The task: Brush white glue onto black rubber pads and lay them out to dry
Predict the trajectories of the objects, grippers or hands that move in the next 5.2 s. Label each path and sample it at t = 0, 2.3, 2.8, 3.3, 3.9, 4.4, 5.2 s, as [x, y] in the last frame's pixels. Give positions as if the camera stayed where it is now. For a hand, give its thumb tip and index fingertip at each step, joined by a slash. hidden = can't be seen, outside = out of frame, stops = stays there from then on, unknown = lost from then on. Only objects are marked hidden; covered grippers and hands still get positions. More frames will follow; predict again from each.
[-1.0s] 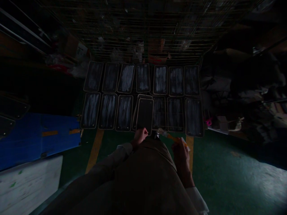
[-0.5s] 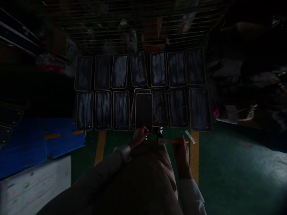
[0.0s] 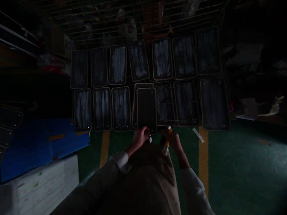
glue brush with orange handle: hidden [174, 147] [176, 134] [160, 110] [151, 89] [150, 106] [148, 104]

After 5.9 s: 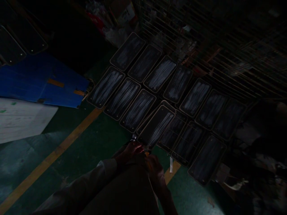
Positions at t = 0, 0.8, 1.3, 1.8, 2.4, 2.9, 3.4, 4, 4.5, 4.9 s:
glue brush with orange handle: [148, 155] [148, 146] [163, 121] [148, 143] [202, 173] [224, 192] [247, 211] [199, 160] [179, 119] [166, 130]
black rubber pad: [157, 127] [156, 126] [156, 127] [156, 127] [159, 133] [196, 151] [190, 150] [190, 145] stops
left hand: [143, 143]/[143, 144] [141, 143]/[142, 144] [141, 144]/[142, 145] [141, 144]/[141, 144] [148, 151]/[145, 140] [190, 170]/[183, 154] [184, 168]/[179, 157] [165, 159]/[160, 156] unknown
right hand: [149, 162]/[145, 157] [150, 153]/[145, 149] [161, 123]/[159, 120] [149, 148]/[145, 146] [204, 180]/[202, 175] unknown

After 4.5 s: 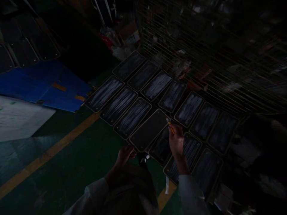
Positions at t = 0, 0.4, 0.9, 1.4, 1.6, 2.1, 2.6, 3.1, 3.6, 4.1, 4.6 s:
glue brush with orange handle: [171, 127] [158, 137] [154, 144] [154, 132] [141, 150] [161, 120] [138, 145] [137, 143] [144, 153] [198, 173] [200, 181]
black rubber pad: [149, 130] [150, 130] [150, 130] [150, 130] [150, 129] [148, 129] [149, 128] [148, 127] [149, 128] [163, 133] [170, 143]
right hand: [170, 129]/[168, 126] [157, 140]/[156, 136] [154, 148]/[152, 144] [154, 135]/[152, 132] [143, 153]/[139, 149] [160, 122]/[159, 120] [140, 146]/[137, 143] [138, 147]/[134, 143] [146, 154]/[144, 151] [199, 182]/[199, 176] [201, 188]/[200, 182]

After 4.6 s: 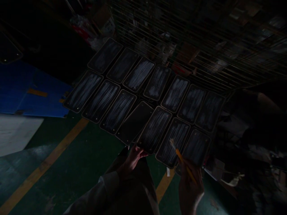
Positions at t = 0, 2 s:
glue brush with orange handle: [182, 159] [145, 125]
black rubber pad: [154, 130] [145, 126]
right hand: [183, 166]/[183, 161] [145, 128]/[144, 125]

